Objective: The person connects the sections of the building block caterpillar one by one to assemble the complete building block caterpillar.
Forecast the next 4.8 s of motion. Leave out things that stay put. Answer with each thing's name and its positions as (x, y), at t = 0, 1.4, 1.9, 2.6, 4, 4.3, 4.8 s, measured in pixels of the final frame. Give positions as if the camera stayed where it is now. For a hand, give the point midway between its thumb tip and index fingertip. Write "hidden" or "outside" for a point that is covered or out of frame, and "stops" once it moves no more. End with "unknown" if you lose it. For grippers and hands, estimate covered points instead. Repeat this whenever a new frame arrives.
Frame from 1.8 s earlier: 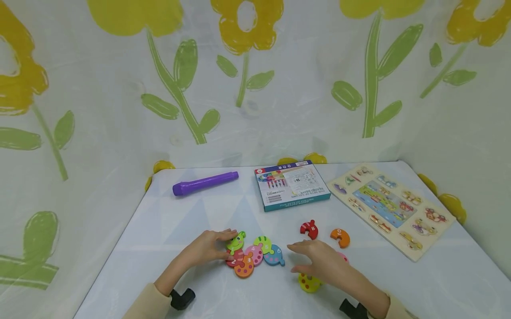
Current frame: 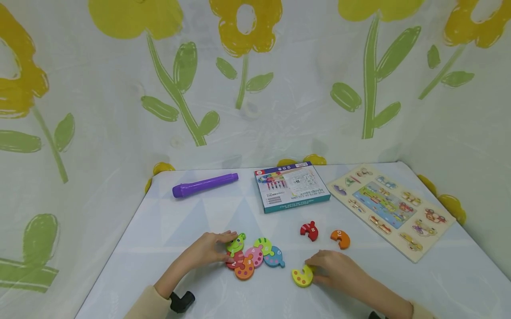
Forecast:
yellow caterpillar block: (302, 276) (300, 277) (294, 271) (287, 266) stops
right hand: (308, 278) (301, 279) (295, 273) (286, 267) (292, 261) (300, 257) (311, 253)

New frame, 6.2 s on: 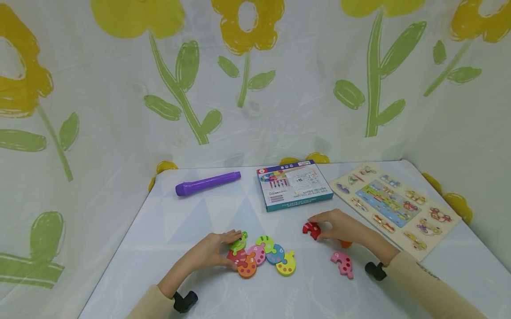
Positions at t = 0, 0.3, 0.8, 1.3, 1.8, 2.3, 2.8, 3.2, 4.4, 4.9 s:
red caterpillar block: (311, 229) (311, 229) (312, 231) (309, 234) (305, 241) (301, 246) (297, 248) stops
right hand: (311, 233) (311, 233) (311, 235) (309, 238) (305, 246) (300, 250) (297, 252) (296, 254) (310, 253) (324, 260)

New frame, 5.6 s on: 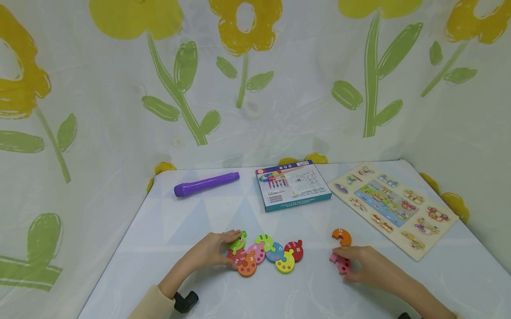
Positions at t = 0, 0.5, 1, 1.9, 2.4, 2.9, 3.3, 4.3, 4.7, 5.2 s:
pink caterpillar block: (341, 263) (336, 260) (321, 249) (308, 241) (305, 239) stops
right hand: (336, 270) (333, 266) (318, 253) (306, 245) (302, 243) (300, 244) (299, 244) (330, 238) (338, 239) (339, 241)

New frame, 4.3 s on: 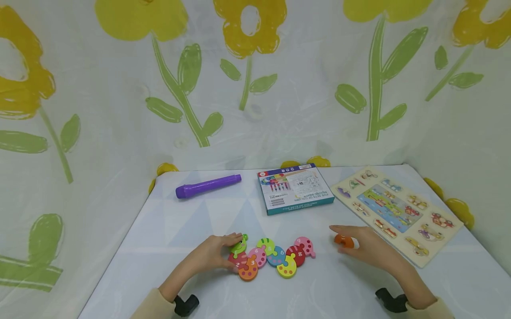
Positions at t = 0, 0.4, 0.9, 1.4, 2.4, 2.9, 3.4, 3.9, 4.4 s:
orange caterpillar tail block: (344, 240) (345, 241) (345, 243) (344, 245) (328, 253) (319, 254) stops
right hand: (333, 242) (340, 243) (341, 245) (340, 248) (323, 255) (316, 257) stops

